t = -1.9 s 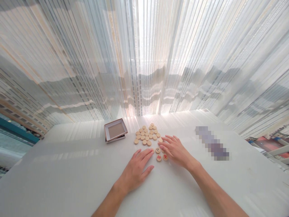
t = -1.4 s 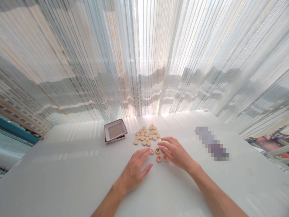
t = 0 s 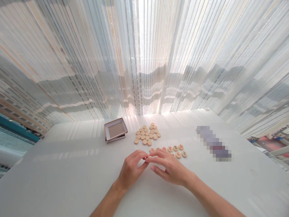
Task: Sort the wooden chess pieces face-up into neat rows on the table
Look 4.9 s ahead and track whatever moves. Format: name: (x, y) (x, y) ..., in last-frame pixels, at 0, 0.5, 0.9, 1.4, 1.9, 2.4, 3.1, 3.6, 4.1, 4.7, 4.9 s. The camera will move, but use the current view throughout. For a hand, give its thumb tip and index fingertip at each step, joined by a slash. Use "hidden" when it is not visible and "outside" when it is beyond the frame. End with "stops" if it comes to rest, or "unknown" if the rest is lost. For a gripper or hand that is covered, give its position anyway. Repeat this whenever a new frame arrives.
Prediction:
left hand: (148, 160)/(149, 159) (148, 161)/(149, 160) (149, 161)/(149, 160) (149, 160)/(150, 162) (148, 160)/(149, 162) (149, 161)/(151, 161) (151, 160)/(151, 160) (151, 162)/(150, 158) (151, 162)/(149, 156) (152, 160)/(151, 164) (151, 160)/(151, 164)
right hand: (153, 167)/(146, 162) (155, 164)/(147, 161) (155, 164)/(148, 160) (154, 164)/(149, 159) (155, 162)/(149, 155) (154, 164)/(149, 158) (153, 164)/(150, 161) stops

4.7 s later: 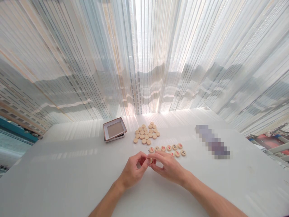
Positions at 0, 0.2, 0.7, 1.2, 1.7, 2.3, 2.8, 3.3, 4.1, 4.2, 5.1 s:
left hand: (150, 159)/(150, 163) (150, 159)/(150, 163) (149, 160)/(150, 163) (149, 162)/(149, 164) (149, 163)/(150, 163) (150, 162)/(150, 162) (151, 164)/(151, 162) (150, 163)/(150, 158) (149, 162)/(150, 156) (148, 161)/(149, 156) (150, 162)/(150, 158)
right hand: (151, 163)/(147, 159) (151, 164)/(147, 159) (152, 164)/(147, 159) (153, 164)/(147, 158) (153, 161)/(149, 158) (154, 160)/(149, 157) (153, 160)/(150, 158) (154, 159)/(151, 157) (154, 159)/(151, 157) (156, 155)/(153, 153) (160, 156)/(154, 157)

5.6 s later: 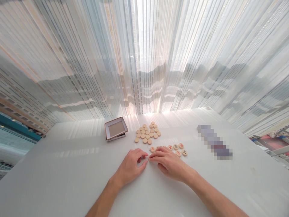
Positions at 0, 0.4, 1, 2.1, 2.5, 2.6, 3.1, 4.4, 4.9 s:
round wooden chess piece with dark character: (159, 134) (159, 134) (159, 134) (159, 134) (159, 134) (159, 134) (159, 134) (152, 153) (149, 155)
left hand: (146, 162)/(148, 158) (146, 160)/(149, 158) (147, 162)/(154, 158) (147, 161)/(155, 155) (147, 161)/(155, 157) (147, 161)/(155, 157) (147, 159)/(153, 156) (146, 156)/(147, 153) (147, 158)/(148, 155)
right hand: (160, 161)/(149, 162) (161, 159)/(152, 162) (169, 152)/(160, 158) (169, 149)/(160, 154) (173, 142)/(161, 137) (173, 141)/(161, 135) (169, 141)/(158, 136) (155, 156)/(152, 155) (154, 160)/(148, 158)

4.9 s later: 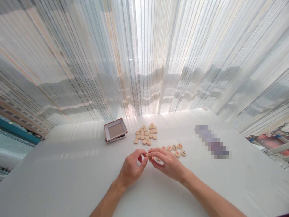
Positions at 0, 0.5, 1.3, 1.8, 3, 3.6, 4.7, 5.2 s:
right hand: (153, 160)/(148, 158) (154, 159)/(148, 156) (155, 159)/(148, 156) (154, 158)/(149, 157) (154, 158)/(149, 156) (154, 159)/(148, 154) stops

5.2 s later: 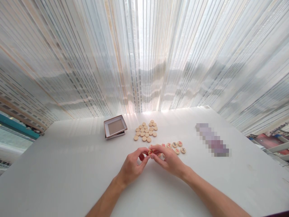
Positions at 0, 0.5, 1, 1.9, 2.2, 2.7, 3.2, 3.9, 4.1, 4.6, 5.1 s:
round wooden chess piece with dark character: (150, 152) (151, 154) (150, 153) (148, 153) (150, 155) (151, 154) (148, 156) stops
left hand: (149, 157)/(150, 152) (149, 158)/(152, 154) (149, 156)/(150, 152) (149, 155)/(148, 151) (149, 155)/(148, 153) (148, 155)/(148, 152) (150, 157)/(147, 156) (148, 155)/(149, 155) (149, 156)/(150, 153) (150, 158)/(148, 157) (148, 155)/(152, 154)
right hand: (153, 156)/(149, 150) (154, 154)/(151, 152) (155, 154)/(150, 151) (153, 157)/(148, 151) (152, 159)/(148, 153) (152, 158)/(149, 151) (151, 160)/(147, 156) (152, 159)/(148, 154) (153, 158)/(148, 153) (152, 161)/(147, 157) (153, 158)/(147, 155)

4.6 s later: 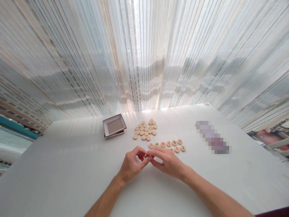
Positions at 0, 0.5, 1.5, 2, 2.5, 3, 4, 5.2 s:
round wooden chess piece with dark character: (148, 156) (149, 154) (140, 144) (141, 147) (139, 143) (141, 144) (144, 149) (146, 147)
left hand: (149, 157)/(147, 156) (147, 154)/(151, 152) (140, 145)/(139, 143) (142, 146)/(140, 146) (140, 145)/(141, 141) (142, 147)/(143, 144) (145, 148)/(145, 148) (145, 150)/(148, 148)
right hand: (152, 159)/(146, 155) (153, 157)/(146, 153) (159, 147)/(153, 144) (171, 134)/(166, 131) (171, 134)/(166, 132) (163, 142)/(158, 140) (155, 157)/(150, 149) (154, 160)/(151, 154)

